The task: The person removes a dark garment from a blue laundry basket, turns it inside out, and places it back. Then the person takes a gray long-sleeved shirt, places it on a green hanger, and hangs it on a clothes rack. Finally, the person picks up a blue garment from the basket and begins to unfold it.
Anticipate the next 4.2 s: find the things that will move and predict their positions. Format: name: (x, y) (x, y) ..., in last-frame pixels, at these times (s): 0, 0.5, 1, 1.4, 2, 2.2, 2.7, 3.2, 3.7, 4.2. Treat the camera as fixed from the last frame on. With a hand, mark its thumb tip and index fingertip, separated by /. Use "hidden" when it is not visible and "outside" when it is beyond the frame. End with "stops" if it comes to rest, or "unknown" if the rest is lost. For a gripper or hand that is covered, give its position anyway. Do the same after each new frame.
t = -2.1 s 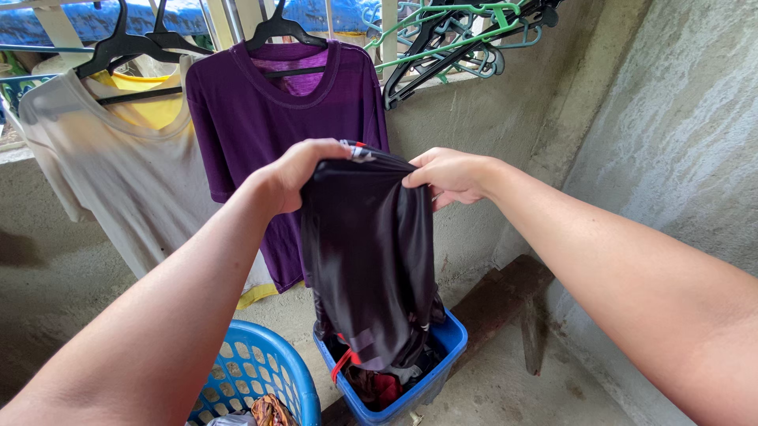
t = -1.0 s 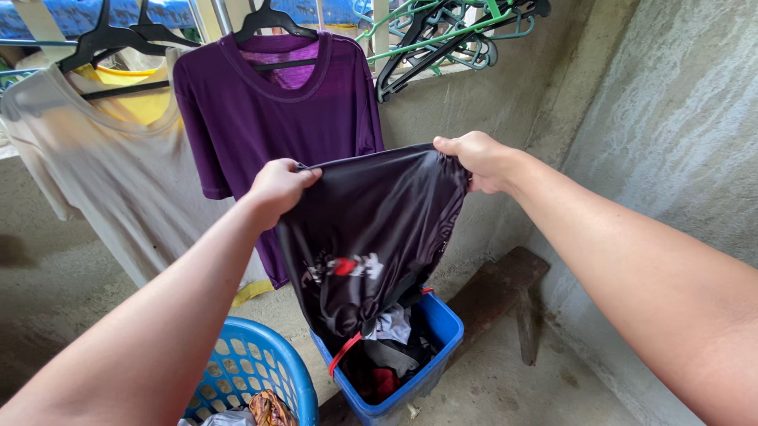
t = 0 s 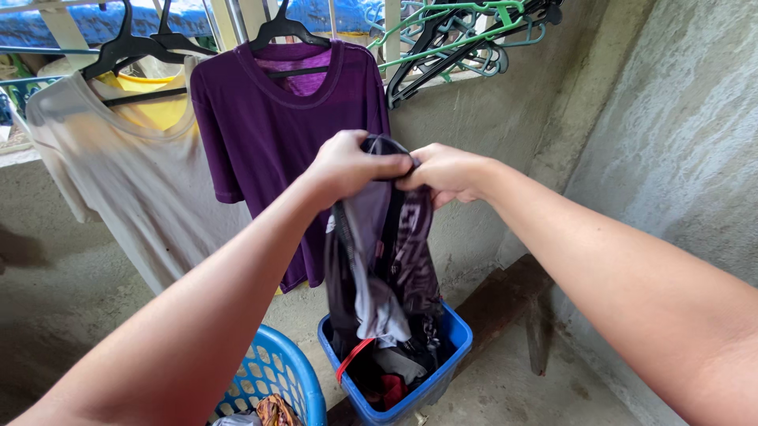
dark printed long-sleeved jersey: (381, 248) (395, 227) (394, 267) (390, 261) (384, 269) (385, 270) (383, 268) (395, 258) (395, 257) (385, 267)
left hand: (400, 156)/(371, 153) (380, 247)/(362, 231) (370, 176)/(384, 179) (360, 240)/(358, 210) (349, 160)/(362, 170) (389, 175)/(388, 169) (338, 189)/(344, 187) (392, 173)/(388, 167) (352, 171)/(368, 175) (388, 188)/(390, 184)
right hand: (398, 187)/(391, 182) (382, 129)/(376, 136) (417, 232)/(416, 191) (402, 206)/(397, 209) (406, 221)/(415, 183) (375, 215)/(376, 214) (401, 190)/(410, 189) (391, 194)/(391, 192) (406, 155)/(416, 158) (406, 196)/(408, 188)

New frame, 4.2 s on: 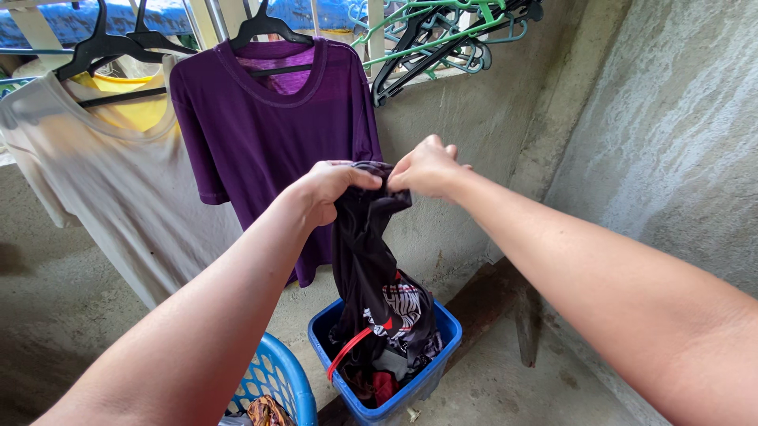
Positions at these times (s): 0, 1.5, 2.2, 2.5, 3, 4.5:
left hand: (374, 182)/(377, 179) (336, 137)/(356, 144) (342, 183)/(352, 183) (341, 170)/(355, 175) (362, 208)/(336, 188) (375, 166)/(384, 172)
right hand: (393, 190)/(395, 182) (397, 154)/(408, 165) (412, 167)/(404, 162) (403, 195)/(396, 186) (404, 160)/(384, 155) (391, 117)/(424, 111)

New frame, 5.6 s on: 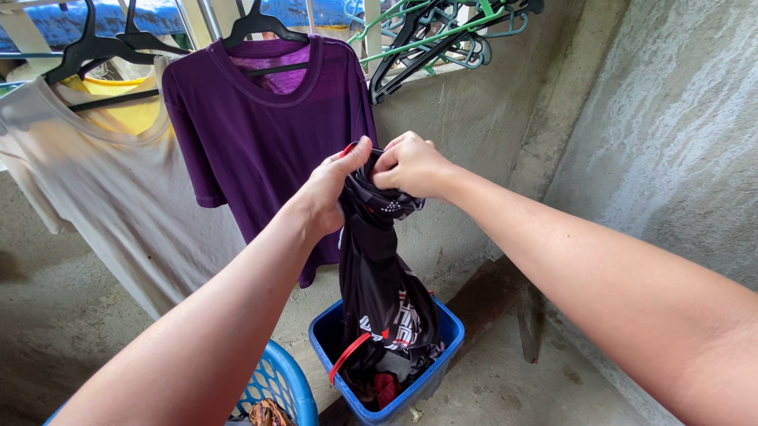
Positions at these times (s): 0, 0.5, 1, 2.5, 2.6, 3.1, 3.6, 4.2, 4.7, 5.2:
dark printed long-sleeved jersey: (375, 263) (367, 261) (383, 263) (378, 256) (379, 258) (361, 250) (353, 234) (395, 242) (392, 201) (398, 216)
left hand: (366, 141)/(378, 155) (351, 169)/(364, 175) (365, 148)/(377, 156) (347, 143)/(357, 147) (349, 140)/(357, 146) (342, 151)/(338, 158) (288, 157)/(294, 168) (374, 127)/(349, 121) (333, 142)/(322, 132) (365, 123)/(327, 96)
right hand: (378, 183)/(379, 177) (376, 163)/(382, 149) (397, 165)/(393, 177) (376, 169)/(389, 176) (369, 151)/(384, 157) (421, 89)/(424, 98) (542, 82)/(532, 89) (376, 160)/(373, 134) (388, 74)/(388, 78) (370, 96)/(364, 93)

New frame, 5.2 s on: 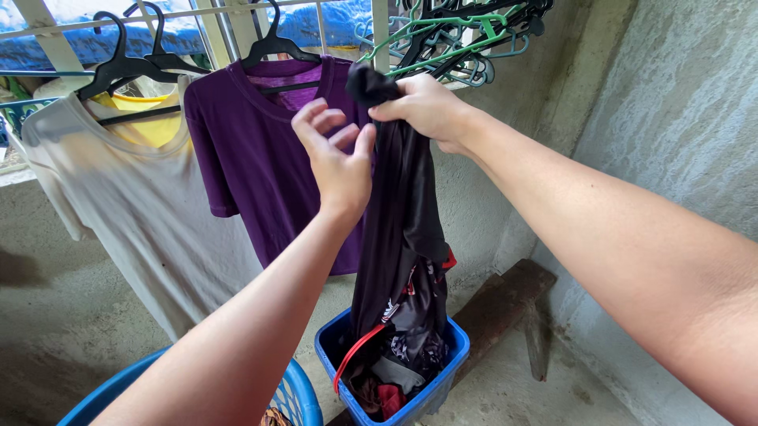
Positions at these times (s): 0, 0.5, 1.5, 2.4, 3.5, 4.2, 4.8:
dark printed long-sleeved jersey: (400, 225) (402, 228) (374, 234) (384, 179) (360, 137) (354, 158) (375, 166)
left hand: (369, 136)/(334, 112) (366, 225)/(359, 212) (359, 186)/(323, 153) (356, 165)/(381, 169) (334, 122)/(332, 81) (329, 162)/(361, 157) (361, 129)/(347, 142)
right hand: (374, 111)/(369, 109) (416, 91)/(414, 93) (453, 155)/(451, 174) (410, 146)/(369, 146) (404, 122)/(360, 149) (350, 127)/(354, 136) (396, 126)/(355, 151)

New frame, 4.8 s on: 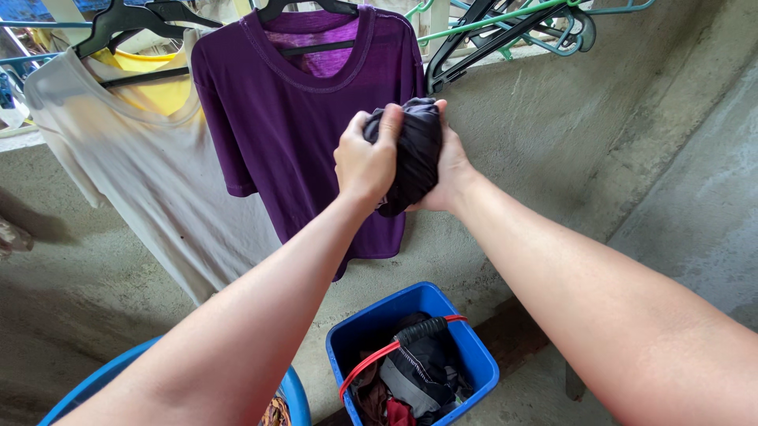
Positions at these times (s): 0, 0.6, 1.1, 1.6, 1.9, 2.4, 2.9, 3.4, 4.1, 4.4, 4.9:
dark printed long-sleeved jersey: (409, 154) (388, 173) (423, 238) (422, 247) (422, 245) (410, 267) (430, 199) (436, 227) (411, 192) (377, 177) (407, 170)
left hand: (395, 107)/(378, 119) (366, 162)/(393, 168) (368, 259)/(371, 239) (369, 222)/(359, 212) (349, 132)/(346, 141) (402, 108)/(393, 68) (444, 252)/(386, 193) (470, 153)/(474, 97) (368, 136)/(373, 157) (382, 117)/(338, 73) (367, 147)/(393, 169)
right hand: (442, 103)/(386, 132) (374, 134)/(386, 137) (421, 158)/(412, 146) (450, 129)/(454, 103) (470, 112)/(466, 102) (395, 143)/(385, 131) outside (479, 197)/(447, 233) (433, 152)/(387, 153) (481, 166)/(424, 227) (427, 113)/(423, 113)

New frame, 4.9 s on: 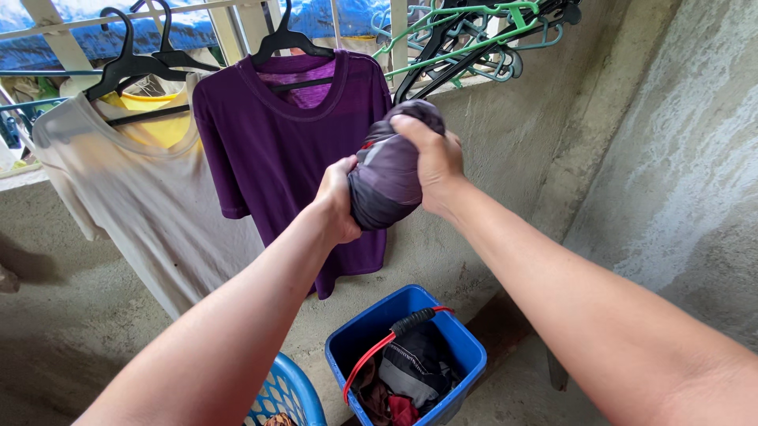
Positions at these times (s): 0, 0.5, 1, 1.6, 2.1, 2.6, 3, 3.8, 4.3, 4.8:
dark printed long-sleeved jersey: (388, 172) (379, 172) (372, 150) (350, 157) (342, 175) (390, 238) (386, 276) (405, 279) (391, 293) (383, 298)
left hand: (354, 158)/(377, 175) (392, 160)/(398, 181) (339, 121)/(364, 129) (320, 155)/(344, 155) (336, 164)/(359, 170) (351, 212)/(364, 218) (355, 236)/(359, 228) (358, 191)/(378, 199) (382, 237)/(378, 245) (376, 158)/(382, 175)
right hand: (401, 121)/(397, 125) (359, 147)/(360, 137) (403, 101)/(373, 120) (345, 120)/(342, 119) (326, 149)/(326, 138) (392, 185)/(380, 179) (439, 195)/(425, 190) (439, 188)/(415, 181) (416, 166)/(407, 176) (383, 233)/(379, 231)

